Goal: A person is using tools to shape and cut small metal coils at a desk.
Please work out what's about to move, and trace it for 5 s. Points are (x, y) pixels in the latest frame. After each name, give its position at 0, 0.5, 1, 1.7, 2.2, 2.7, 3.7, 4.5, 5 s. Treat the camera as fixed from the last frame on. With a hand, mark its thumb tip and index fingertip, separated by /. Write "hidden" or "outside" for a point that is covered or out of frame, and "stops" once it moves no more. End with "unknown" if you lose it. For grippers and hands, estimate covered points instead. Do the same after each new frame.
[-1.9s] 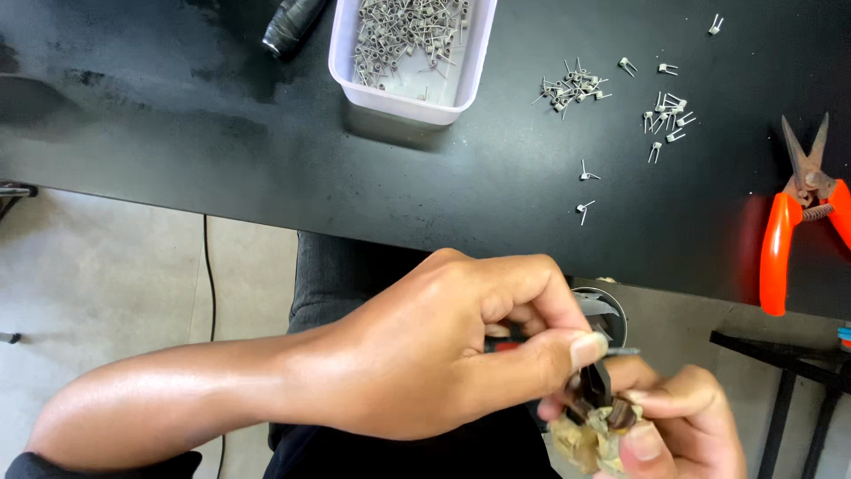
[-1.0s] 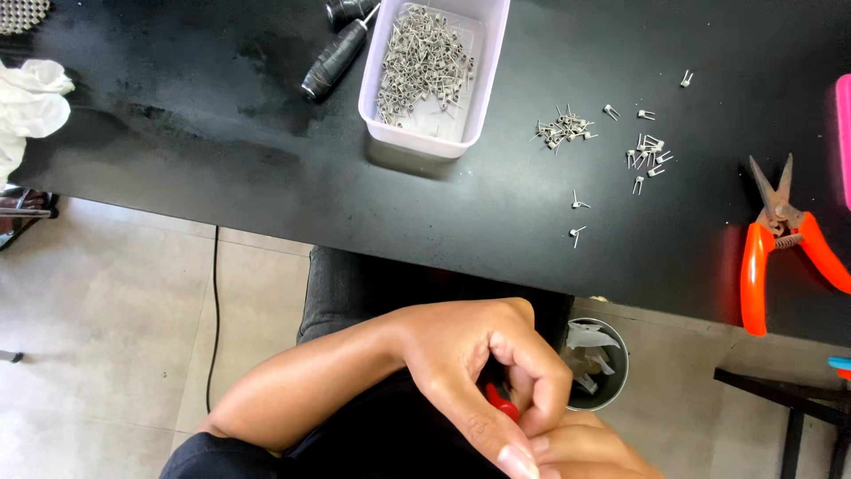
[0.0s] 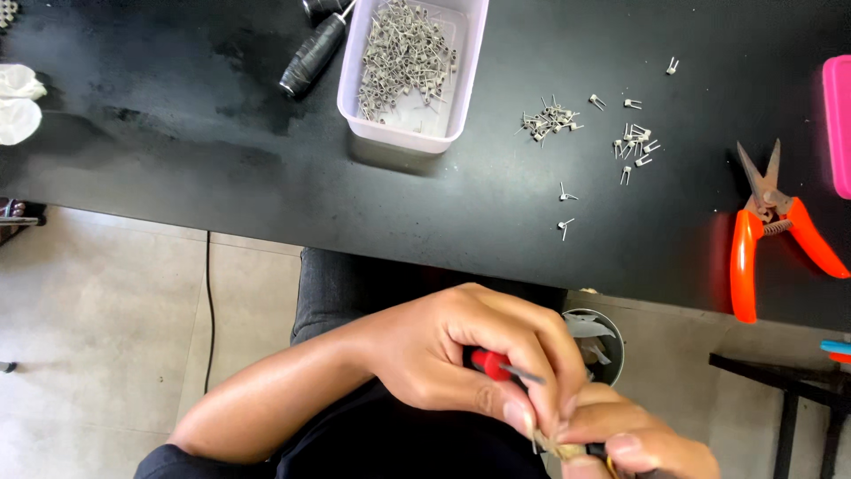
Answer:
red and black screwdriver: (492, 363) (500, 358) (498, 369) (445, 383) (491, 345) (563, 254) (558, 230) (618, 141) (523, 254)
pliers with yellowish taped handles: (594, 454) (630, 459) (609, 446) (509, 357) (534, 380) stops
orange-handled snips: (769, 216) (769, 216) (769, 216) (769, 216) (781, 208) (653, 300) (612, 299) (757, 213) (748, 207)
small metal coil: (540, 442) (551, 419) (553, 437) (533, 389) (580, 350) (648, 243) (640, 217) hidden hidden
small metal coil: (562, 225) (562, 225) (562, 225) (562, 225) (562, 225) (562, 225) (562, 225) (562, 225) (579, 221)
left hand: (533, 423)/(550, 425) (536, 409)/(568, 412) (528, 417)/(562, 416) (530, 409)/(523, 379) (574, 357)/(568, 343) (640, 234)/(642, 245) (622, 208)/(624, 225) (628, 134)/(629, 149) (579, 242)/(609, 226)
right hand: (575, 459)/(623, 454) (566, 445)/(603, 426) (534, 451)/(573, 422) (500, 372)/(501, 336) (756, 234)/(813, 203) (692, 257)/(628, 287) (616, 343)/(643, 273) (717, 225)/(802, 161) (590, 233)/(593, 224)

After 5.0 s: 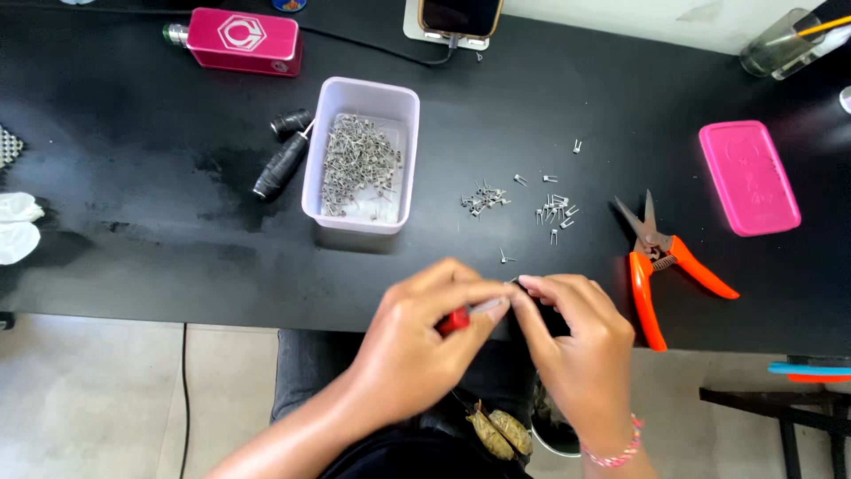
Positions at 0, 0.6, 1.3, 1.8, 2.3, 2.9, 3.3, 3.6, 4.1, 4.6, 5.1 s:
red and black screwdriver: (456, 319) (479, 376) (480, 388) (459, 358) (467, 352) (455, 342) (449, 336) (431, 335) (447, 364) (453, 362) (452, 349)
pliers with yellowish taped handles: (492, 428) (492, 428) (492, 428) (477, 429) (547, 428) (533, 404) (523, 405) (514, 406) (532, 414) stops
small metal coil: (515, 282) (542, 356) (532, 387) (490, 348) (497, 342) (492, 330) (482, 328) (463, 328) (491, 350) (490, 347) (496, 344)
left hand: (498, 305)/(520, 289) (487, 381)/(487, 378) (493, 396)/(501, 382) (480, 338)/(481, 356) (487, 335)/(496, 351) (472, 333)/(481, 337) (472, 339)/(467, 284) (453, 333)/(454, 299) (462, 356)/(482, 351) (464, 349)/(484, 349) (469, 355)/(484, 338)
right hand: (519, 293)/(521, 285) (555, 347)/(530, 363) (549, 383)/(528, 385) (465, 440)/(471, 409) (569, 441)/(569, 400) (536, 408)/(558, 412) (519, 407)/(542, 411) (519, 418)/(540, 414) (538, 419)/(559, 414) (538, 426)/(554, 418) (529, 425)/(557, 422)

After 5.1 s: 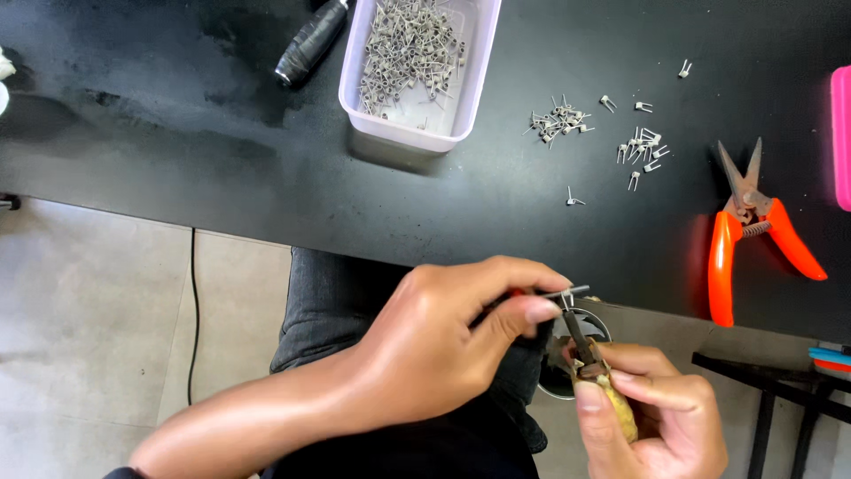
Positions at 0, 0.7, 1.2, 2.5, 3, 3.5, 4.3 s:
red and black screwdriver: (520, 295) (518, 293) (516, 293) (513, 330) (521, 323) stops
small metal coil: (566, 295) (569, 293) (552, 293) (562, 327) (559, 321) (568, 325) (568, 320)
left hand: (543, 306)/(560, 287) (555, 293)/(568, 275) (517, 281)/(549, 283) (540, 341)/(527, 273) (530, 308)/(556, 328) (561, 352)/(566, 305) (552, 331)/(566, 300)
right hand: (586, 387)/(620, 389) (590, 396)/(617, 404) (584, 398)/(605, 409) (591, 401)/(617, 395) (585, 397)/(614, 388) (590, 398)/(616, 396) (590, 396)/(615, 398)

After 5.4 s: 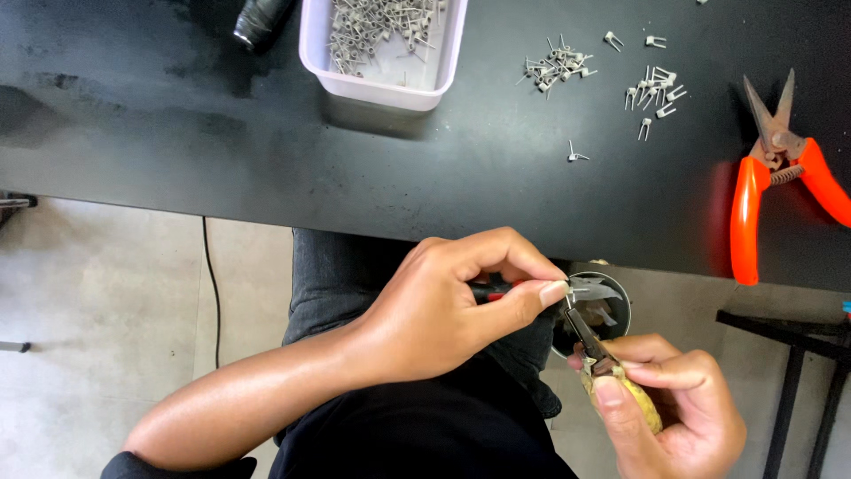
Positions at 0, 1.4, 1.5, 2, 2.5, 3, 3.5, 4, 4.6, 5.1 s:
red and black screwdriver: (495, 294) (566, 406) (565, 403) (549, 378) (530, 378) (509, 345) (472, 339) (482, 302) (497, 301) (493, 315)
pliers with yellowish taped handles: (609, 377) (561, 386) (556, 383) (564, 385) (577, 391) (597, 392) (596, 392) (591, 389) (589, 387) (604, 386)
small metal coil: (569, 294) (524, 379) (523, 374) (523, 367) (523, 372) (568, 355) (537, 400) (548, 324) hidden hidden
left hand: (557, 289)/(561, 287) (563, 392)/(551, 383) (557, 387)/(546, 379) (545, 357)/(536, 361) (535, 362)/(540, 373) (535, 350)/(551, 333) (550, 376)/(535, 385) (553, 311)/(555, 326) (564, 297)/(556, 307) (571, 307)/(565, 316)
right hand: (602, 383)/(633, 383) (560, 406)/(545, 346) (551, 400)/(540, 342) (571, 394)/(555, 342) (601, 392)/(563, 356) (590, 432)/(614, 396) (614, 409)/(623, 395) (611, 416)/(616, 391) (601, 404)/(624, 394) (615, 405)/(640, 394)

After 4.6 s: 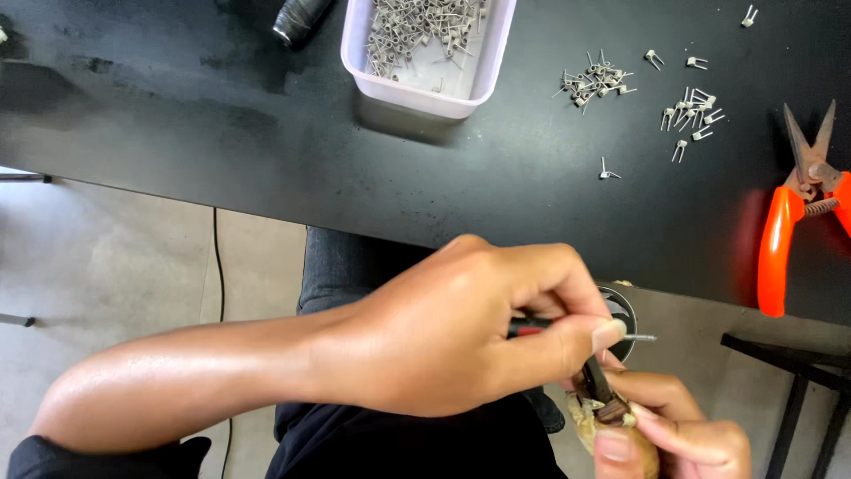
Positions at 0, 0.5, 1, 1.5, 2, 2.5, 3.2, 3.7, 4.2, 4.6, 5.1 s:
red and black screwdriver: (531, 329) (530, 346) (529, 351) (499, 398) (507, 373) (515, 397) (532, 379) (525, 375) (529, 388) (499, 407) (541, 237)
pliers with yellowish taped handles: (609, 416) (628, 418) (620, 430) (619, 469) hidden hidden outside (653, 470) (656, 448) (650, 392) (525, 356)
small metal coil: hidden hidden hidden hidden (546, 447) (556, 449) (575, 453) (574, 426) (588, 428) (585, 451) (559, 306)
left hand: (604, 332)/(592, 340) (616, 347)/(605, 353) (615, 366)/(597, 371) (533, 472)/(548, 452) (532, 446)/(503, 414) (555, 459)/(587, 443) (573, 436)/(595, 445) (570, 450)/(600, 435) (585, 419)/(601, 413) (567, 456)/(587, 430) (533, 233)/(546, 244)
right hand: (620, 435)/(646, 428) (638, 440)/(665, 431) (646, 461)/(667, 433) (631, 438)/(617, 455) (543, 459)/(560, 453) (554, 454)/(579, 446) (591, 458)/(636, 457) (588, 441)/(627, 435) (581, 428)/(637, 413) (596, 386)/(628, 359) (506, 343)/(518, 308)

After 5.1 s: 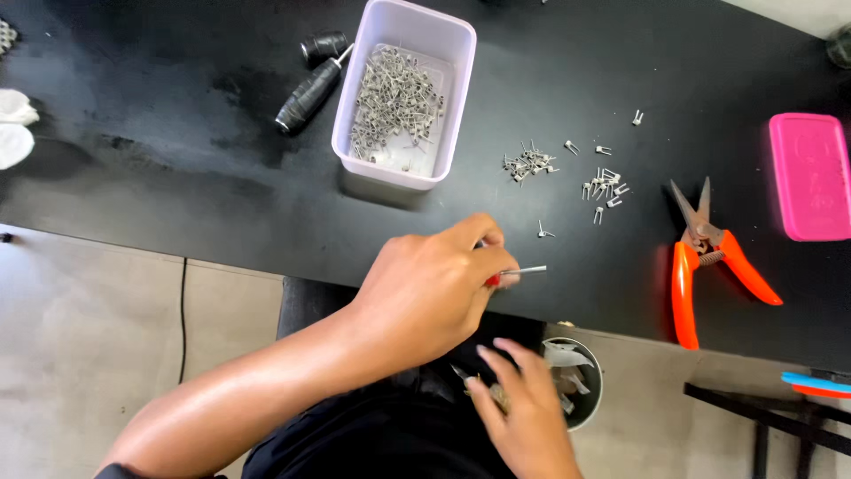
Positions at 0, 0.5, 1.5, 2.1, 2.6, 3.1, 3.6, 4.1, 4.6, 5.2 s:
red and black screwdriver: (493, 278) (416, 357) hidden (412, 335) (452, 337) (452, 416) (458, 402) (470, 427) (451, 383) (465, 363)
pliers with yellowish taped handles: (495, 394) (495, 394) (495, 394) (495, 394) (495, 394) (495, 394) (495, 394) (495, 394) (495, 394) (491, 412)
small metal coil: (509, 333) (497, 267) (497, 267) hidden hidden hidden hidden hidden hidden hidden
small metal coil: (543, 233) (543, 233) (543, 233) (543, 233) (537, 309) (530, 400) (531, 397) (543, 417) (511, 388) (508, 359)
left hand: (487, 275)/(498, 285) (480, 364)/(488, 356) (435, 320)/(436, 315) (434, 339)/(436, 341) (504, 341)/(508, 313) (491, 410)/(506, 413) (506, 415)/(511, 367) (489, 429)/(498, 427) (503, 385)/(505, 377) (492, 347)/(496, 367)
right hand: (473, 383)/(482, 350) (527, 306)/(520, 297) (496, 265)/(508, 239) (538, 242)/(551, 230) (571, 331)/(553, 327) (568, 405)/(530, 386) (545, 402)/(532, 394) (556, 419)/(540, 407) (563, 400)/(561, 339) (478, 425)/(490, 396)

